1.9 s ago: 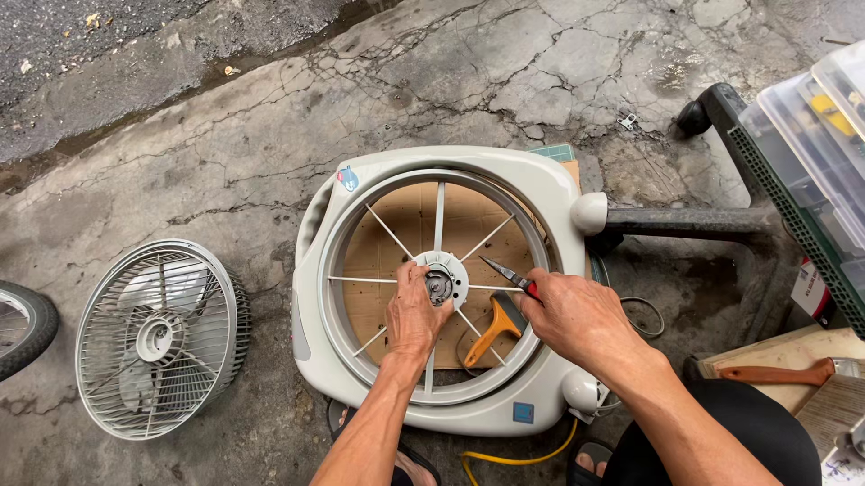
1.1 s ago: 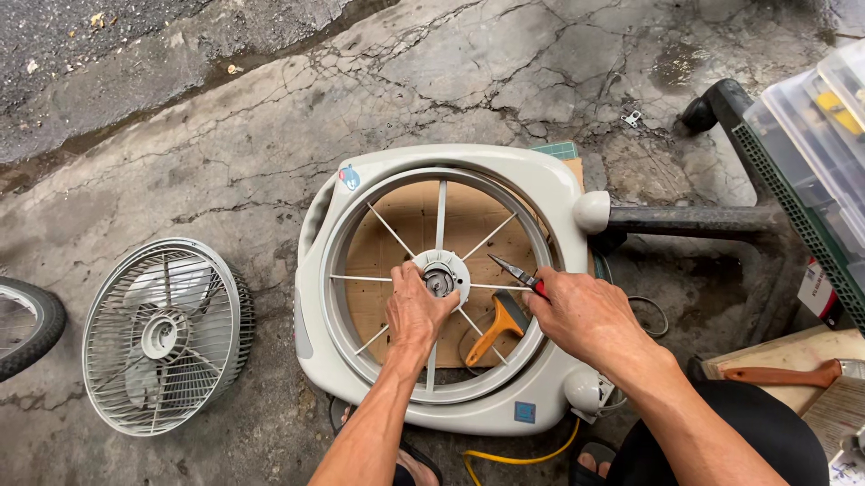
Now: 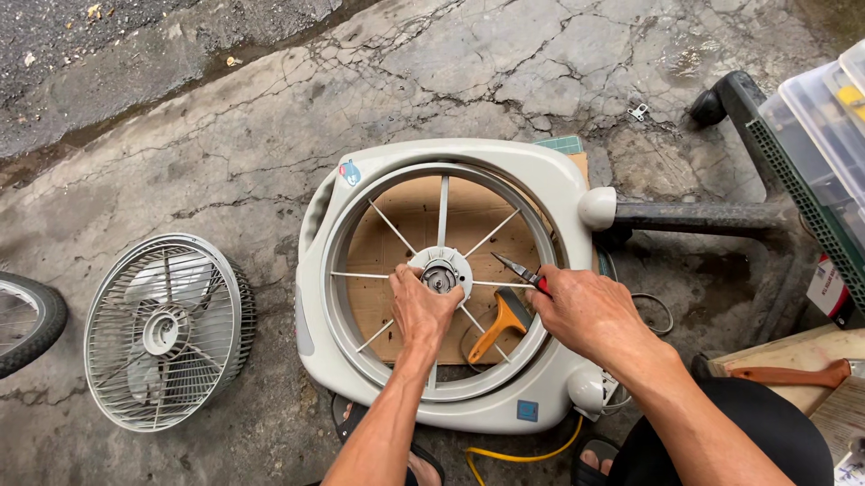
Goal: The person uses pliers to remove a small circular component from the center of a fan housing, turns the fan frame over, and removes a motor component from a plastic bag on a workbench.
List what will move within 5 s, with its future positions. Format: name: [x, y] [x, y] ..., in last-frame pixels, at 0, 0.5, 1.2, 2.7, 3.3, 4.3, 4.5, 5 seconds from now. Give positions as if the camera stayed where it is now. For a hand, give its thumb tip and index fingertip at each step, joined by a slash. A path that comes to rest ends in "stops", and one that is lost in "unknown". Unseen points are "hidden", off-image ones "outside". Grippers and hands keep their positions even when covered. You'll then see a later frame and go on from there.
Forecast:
red-handled needle-nose pliers: [532, 278] [498, 301] [464, 299] [482, 311] [499, 383] hidden hidden [588, 356]
small round metal motor cover: [439, 277] [440, 279] [437, 271] [371, 299] [390, 367] outside outside outside
left hand: [456, 296]/[422, 278] [456, 302]/[433, 265] [451, 299]/[434, 268] [371, 278]/[370, 277] [328, 394]/[373, 374] outside outside [299, 338]/[267, 339]
right hand: [538, 293]/[542, 288] [507, 317]/[514, 317] [486, 320]/[484, 313] [497, 335]/[495, 327] [493, 394]/[514, 419] [577, 407]/[572, 437] [575, 393]/[573, 418] [560, 362]/[557, 367]

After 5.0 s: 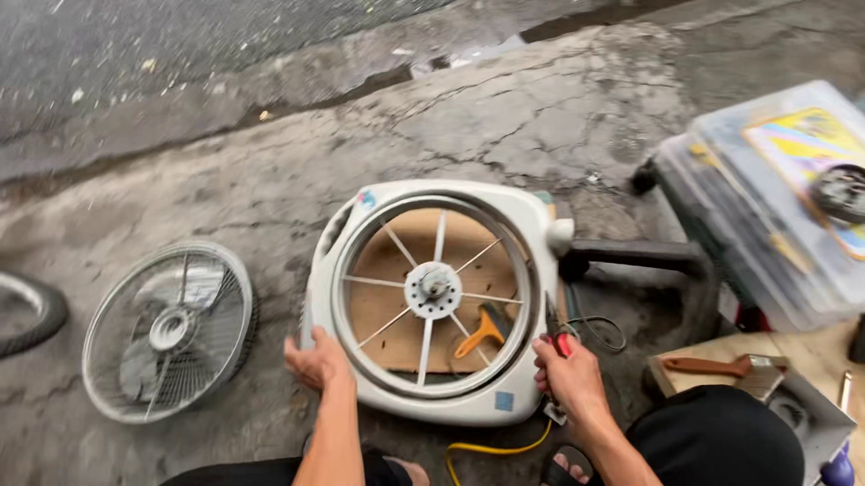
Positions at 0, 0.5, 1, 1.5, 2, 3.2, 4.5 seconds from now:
grey plastic box fan housing: [432, 294] [426, 298] [409, 291] [417, 261] [358, 251] [298, 304] [318, 301]
red-handled needle-nose pliers: [557, 337] [572, 336] [577, 331] [616, 279] [566, 355] [514, 331] [512, 335]
left hand: [317, 323]/[289, 322] [315, 368]/[336, 368] [312, 341]/[337, 332] [327, 245]/[329, 273] [273, 200]/[275, 201] [259, 353]/[210, 304] [283, 453]/[214, 365]
right hand: [536, 342]/[533, 349] [547, 350]/[555, 350] [558, 321]/[561, 335] [569, 283]/[595, 291] [535, 343]/[546, 344] [508, 343]/[526, 322] [416, 317]/[418, 304]

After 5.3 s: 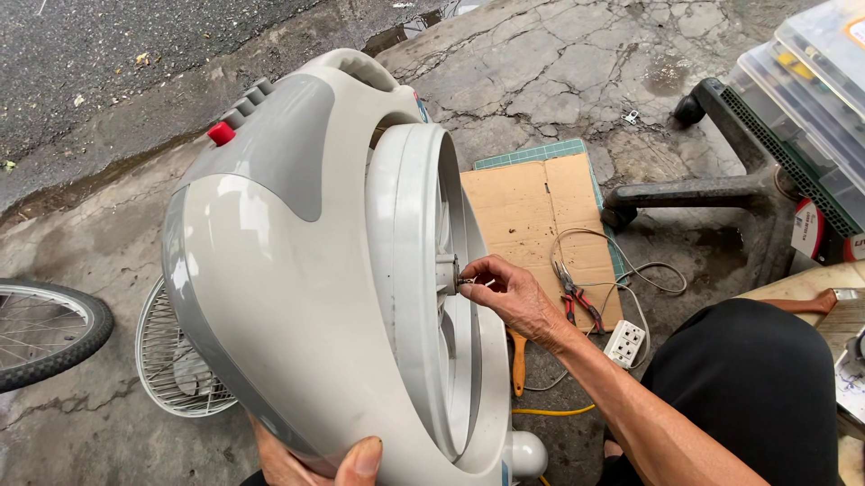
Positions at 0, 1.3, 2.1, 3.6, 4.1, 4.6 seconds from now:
grey plastic box fan housing: [365, 281] [368, 279] [369, 278] [362, 272] [361, 272] [380, 250]
left hand: [367, 442]/[276, 358] [368, 444]/[284, 361] [371, 431]/[266, 348] [372, 420]/[280, 328] [357, 401]/[242, 320] [378, 263]/[265, 211]
right hand: [463, 291]/[464, 282] [467, 287]/[468, 284] [466, 291]/[464, 278] [472, 278]/[477, 277] [489, 266]/[485, 271] [465, 257]/[465, 240]

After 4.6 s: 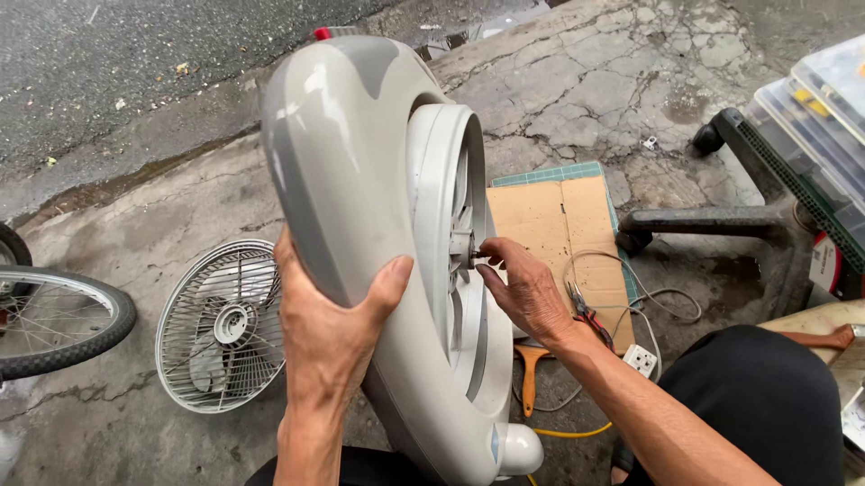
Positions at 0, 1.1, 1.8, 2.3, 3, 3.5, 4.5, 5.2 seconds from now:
grey plastic box fan housing: [403, 257] [423, 232] [417, 239] [411, 234] [423, 233] [419, 234] [415, 238] [442, 239]
left hand: [402, 268]/[300, 215] [427, 158]/[343, 123] [413, 176]/[335, 140] [401, 174]/[325, 142] [425, 173]/[339, 137] [420, 175]/[335, 139] [415, 188]/[331, 148] [468, 292]/[351, 208]
right hand: [479, 270]/[480, 254] [494, 230]/[490, 235] [496, 234]/[503, 236] [516, 224]/[522, 231] [487, 239]/[493, 233] [505, 237]/[498, 235] [518, 228]/[505, 206] [541, 112]/[496, 143]

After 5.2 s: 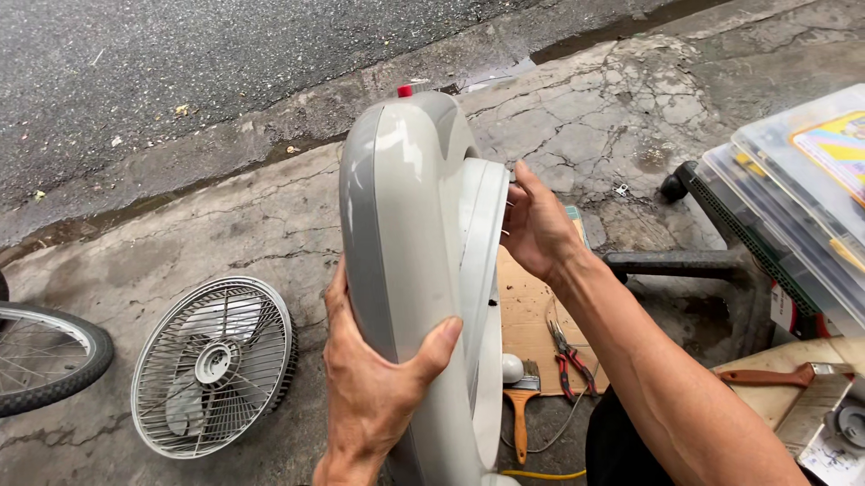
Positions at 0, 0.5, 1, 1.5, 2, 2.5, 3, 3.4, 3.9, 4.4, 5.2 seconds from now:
grey plastic box fan housing: [430, 277] [432, 232] [426, 245] [449, 246] [456, 240] [459, 237] [476, 245] [467, 259] [464, 252] [445, 253] [437, 242]
left hand: [453, 326]/[346, 249] [443, 372]/[329, 272] [413, 397]/[338, 338] [441, 235]/[373, 169] [422, 233]/[366, 187] [419, 241]/[365, 194] [521, 238]/[448, 128] [509, 252]/[480, 119] [439, 212]/[463, 110] [480, 209]/[454, 127] [358, 231]/[357, 189]
right hand: [519, 163]/[479, 189] [546, 117]/[511, 112] [502, 188]/[499, 203] [549, 241]/[533, 242] [494, 262]/[488, 267] [482, 271]/[483, 277] [531, 251]/[521, 257] [520, 280]/[510, 282] [497, 264]/[488, 269] [484, 265]/[483, 273] [481, 267]/[485, 263]

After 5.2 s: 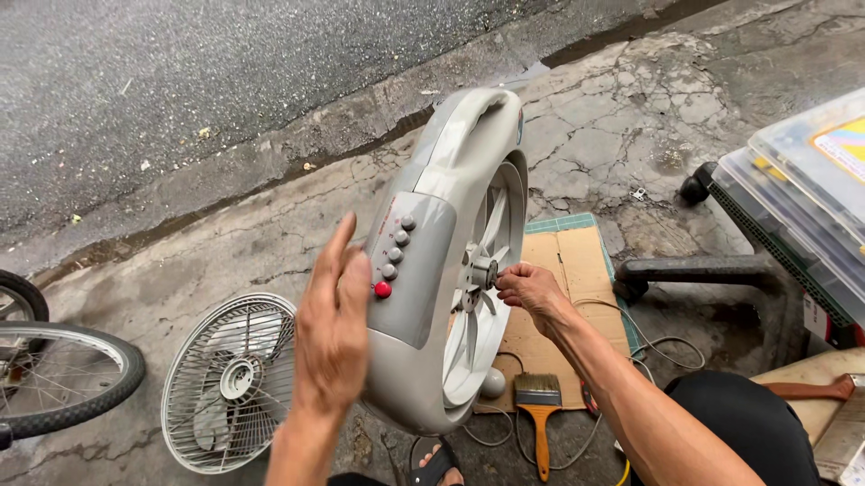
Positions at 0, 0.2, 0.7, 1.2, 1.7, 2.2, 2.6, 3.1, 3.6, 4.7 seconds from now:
left hand: [367, 257]/[367, 213] [444, 289]/[378, 208] [433, 280]/[406, 220] stops

